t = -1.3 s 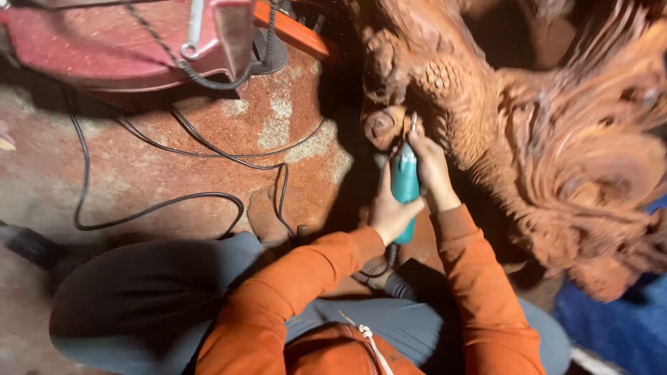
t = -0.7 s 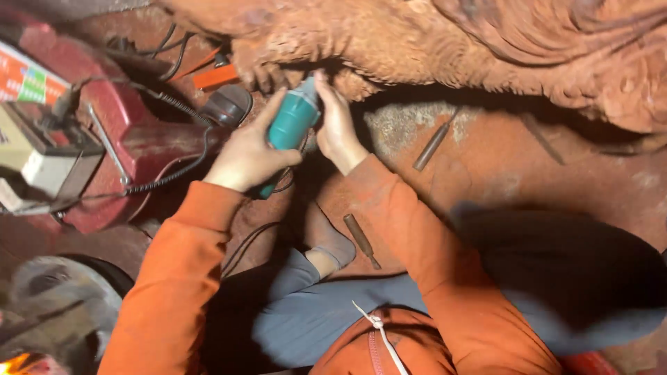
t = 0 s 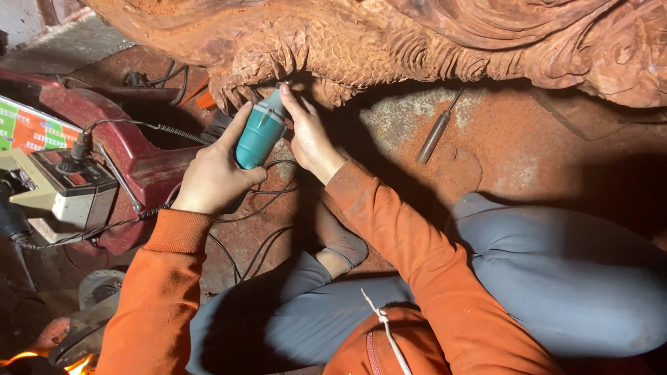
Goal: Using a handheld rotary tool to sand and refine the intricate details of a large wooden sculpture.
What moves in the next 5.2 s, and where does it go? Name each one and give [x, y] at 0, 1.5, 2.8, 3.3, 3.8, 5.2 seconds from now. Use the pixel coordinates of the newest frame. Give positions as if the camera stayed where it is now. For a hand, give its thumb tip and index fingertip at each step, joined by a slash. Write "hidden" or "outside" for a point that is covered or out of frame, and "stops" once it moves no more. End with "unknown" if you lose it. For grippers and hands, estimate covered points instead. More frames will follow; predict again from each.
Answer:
teal rotary tool: [261, 133] [239, 133] [247, 134] [249, 142] [293, 175] [307, 176]
left hand: [262, 176]/[247, 107] [235, 178]/[231, 101] [246, 181]/[234, 107] [250, 184]/[235, 114] [303, 208]/[271, 152] [317, 195]/[288, 153]
right hand: [279, 82]/[278, 86] [274, 89]/[268, 94] [273, 88]/[261, 97] [274, 92]/[265, 98] [295, 125]/[293, 126] [300, 125]/[301, 139]

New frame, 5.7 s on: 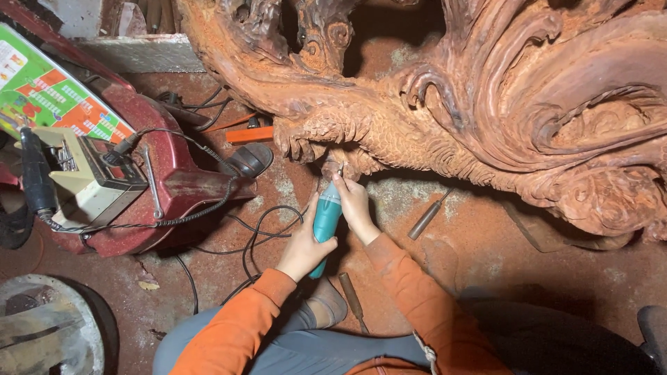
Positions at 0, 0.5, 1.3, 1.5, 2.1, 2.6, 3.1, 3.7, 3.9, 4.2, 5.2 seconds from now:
teal rotary tool: [326, 222] [326, 219] [329, 220] [332, 220] [342, 221] [348, 221] [350, 221] [348, 227] [349, 225] [350, 222] [348, 229]
left hand: [337, 240]/[316, 196] [340, 238]/[314, 197] [342, 239]/[315, 197] [343, 241]/[322, 197] [351, 241]/[331, 196] [353, 245]/[337, 199] [351, 249]/[340, 201] [347, 257]/[338, 204] [346, 254]/[339, 205] [346, 255]/[338, 204] [350, 261]/[346, 213]
right hand: [335, 176]/[332, 187] [331, 176]/[330, 192] [332, 177]/[333, 191] [338, 179]/[337, 192] [347, 174]/[341, 184] [359, 176]/[350, 185] [366, 177]/[356, 186] [364, 190]/[351, 191] [366, 189]/[355, 187] [369, 186]/[359, 184] [361, 196]/[354, 202]

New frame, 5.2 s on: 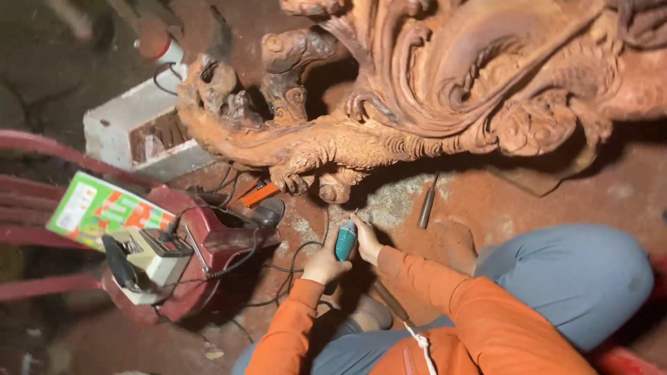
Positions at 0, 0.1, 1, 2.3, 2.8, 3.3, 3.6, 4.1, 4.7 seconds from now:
teal rotary tool: [345, 242] [348, 239] [375, 227] [330, 247] [330, 246] [330, 245] [327, 249] [311, 253] [306, 244]
left hand: [353, 265]/[338, 229] [355, 261]/[339, 225] [380, 249]/[358, 218] [338, 260]/[312, 234] [336, 259]/[312, 233] [337, 261]/[313, 233] [338, 258]/[308, 238] [325, 257]/[293, 241] [318, 251]/[289, 232]
right hand: [345, 210]/[345, 219] [351, 203]/[345, 212] [370, 198]/[371, 201] [324, 210]/[324, 222] [323, 211]/[322, 218] [325, 210]/[323, 217] [314, 216]/[312, 218] [289, 224]/[303, 230] [290, 213]/[290, 217]

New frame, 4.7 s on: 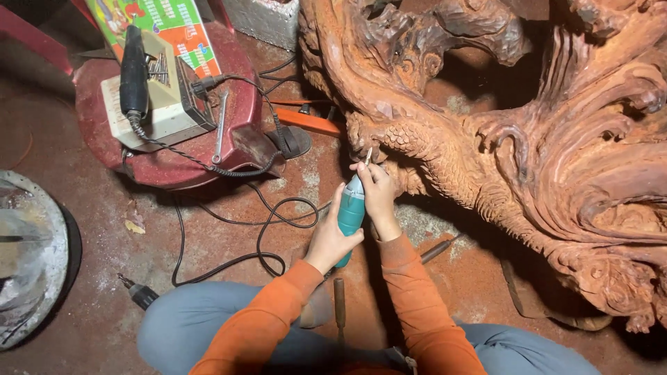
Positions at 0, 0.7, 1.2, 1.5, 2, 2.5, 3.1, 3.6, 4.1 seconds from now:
teal rotary tool: [351, 211] [364, 212] [364, 210] [364, 210] [365, 209] [370, 204] [373, 206] [362, 214] [354, 209]
left hand: [365, 233]/[343, 185] [383, 222]/[350, 178] [381, 224]/[348, 181] [380, 225]/[347, 182] [381, 226]/[348, 183] [386, 223]/[355, 175] [395, 217]/[355, 175] [381, 230]/[347, 186] [373, 231]/[341, 181]
right hand: [360, 166]/[351, 169] [365, 160]/[356, 169] [364, 158]/[356, 168] [366, 158]/[357, 167] [365, 158]/[357, 169] [378, 149]/[366, 165] [375, 147]/[364, 167] [365, 159]/[353, 166] [358, 158]/[349, 163]

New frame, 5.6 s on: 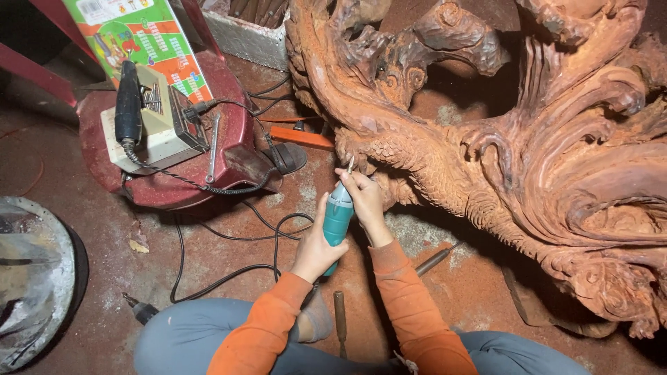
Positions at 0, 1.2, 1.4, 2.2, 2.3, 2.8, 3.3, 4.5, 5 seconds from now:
teal rotary tool: [337, 220] [338, 233] [341, 231] [328, 225] [319, 220] [316, 214] [320, 212] [348, 218] [345, 221]
left hand: [348, 242]/[326, 193] [357, 247]/[325, 201] [359, 246]/[329, 201] [342, 243]/[324, 191] [327, 245]/[317, 190] [318, 239]/[315, 186] [321, 238]/[319, 184] [367, 231]/[336, 188] [365, 232]/[335, 189]
right hand: [342, 175]/[335, 180] [332, 185]/[336, 199] [336, 182]/[341, 197] [336, 180]/[338, 196] [336, 178]/[332, 192] [338, 177]/[330, 183] [343, 170]/[332, 174] [349, 174]/[341, 185] [346, 175]/[339, 186]

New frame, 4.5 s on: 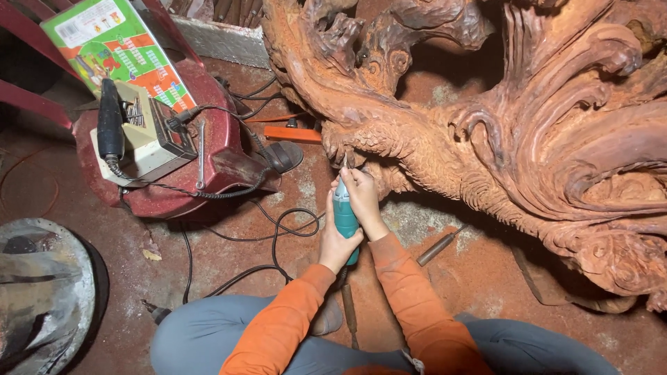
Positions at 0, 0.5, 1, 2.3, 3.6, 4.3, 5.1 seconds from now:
teal rotary tool: [345, 214] [342, 216] [340, 218] [333, 217] [354, 219] [356, 217] [361, 215]
left hand: [366, 224]/[330, 184] [364, 226]/[330, 185] [358, 230]/[328, 190] [349, 234]/[323, 194] [377, 231]/[340, 190] [378, 231]/[339, 195] [382, 226]/[342, 189]
right hand: [341, 169]/[335, 181] [339, 170]/[334, 182] [335, 174]/[331, 184] [332, 175]/[325, 185] [346, 173]/[347, 184] [345, 174]/[347, 182] [350, 168]/[349, 179]

